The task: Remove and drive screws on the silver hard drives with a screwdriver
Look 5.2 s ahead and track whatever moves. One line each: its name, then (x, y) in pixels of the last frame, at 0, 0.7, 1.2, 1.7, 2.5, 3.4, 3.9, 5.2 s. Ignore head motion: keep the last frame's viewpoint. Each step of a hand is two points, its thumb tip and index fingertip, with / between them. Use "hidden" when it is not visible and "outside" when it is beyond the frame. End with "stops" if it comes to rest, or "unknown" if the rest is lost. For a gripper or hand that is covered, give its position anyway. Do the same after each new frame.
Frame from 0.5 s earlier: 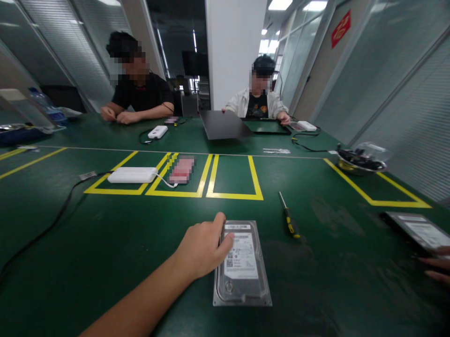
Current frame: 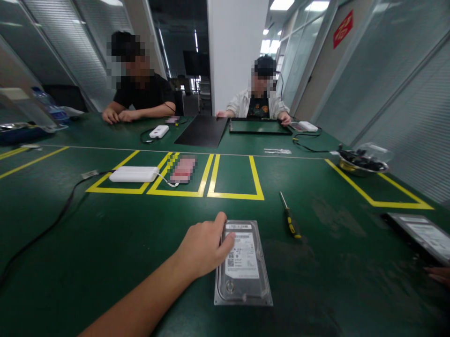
left hand: (232, 232)/(227, 229) (234, 232)/(232, 226) (248, 253)/(254, 249) (235, 236)/(237, 242) (228, 216)/(226, 218) (223, 227)/(223, 229) (221, 221)/(222, 224) (223, 222)/(223, 224)

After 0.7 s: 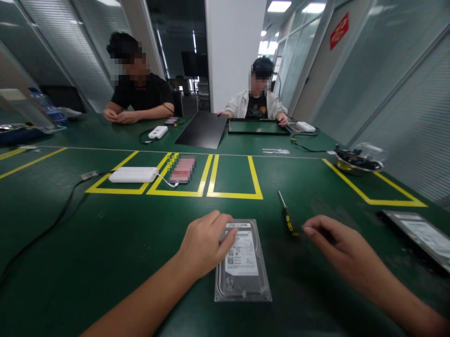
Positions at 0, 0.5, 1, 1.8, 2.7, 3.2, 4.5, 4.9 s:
left hand: (233, 230)/(232, 224) (247, 250)/(253, 246) (234, 234)/(236, 239) (227, 214)/(225, 217) (222, 225)/(222, 228) (221, 220)/(221, 223) stops
right hand: (306, 229)/(307, 235) (252, 239)/(252, 251) (257, 254)/(261, 263) (250, 311)/(232, 266) (251, 313)/(236, 270) (250, 313)/(235, 270) (258, 276)/(250, 256) (280, 222)/(286, 218)

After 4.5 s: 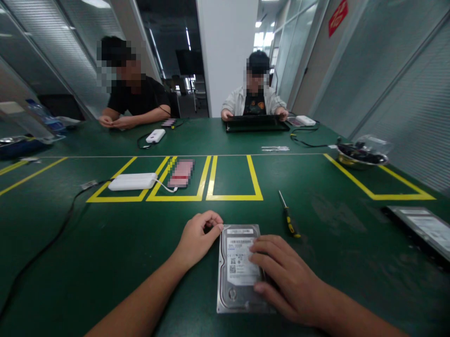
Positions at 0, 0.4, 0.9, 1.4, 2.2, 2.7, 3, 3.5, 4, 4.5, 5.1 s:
black and yellow screwdriver: (288, 216) (287, 216) (286, 214) (284, 212) (284, 211) (295, 198) (273, 192) (233, 196) (230, 199) stops
right hand: (258, 284)/(250, 263) (281, 224)/(287, 220) (285, 222)/(285, 212) (284, 223)/(284, 212) (287, 219)/(287, 211) (299, 198)/(304, 186) (281, 189)/(282, 169) (237, 191)/(238, 177) (233, 195)/(234, 184) stops

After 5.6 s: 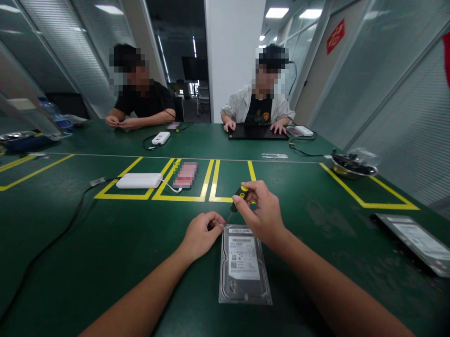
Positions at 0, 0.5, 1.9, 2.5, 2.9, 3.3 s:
black and yellow screwdriver: (237, 200) (237, 200) (223, 203) stops
right hand: (237, 197)/(241, 188) (237, 197)/(242, 188) (225, 197)/(219, 190) (223, 197)/(216, 192) (221, 196)/(220, 191) (219, 198)/(220, 193)

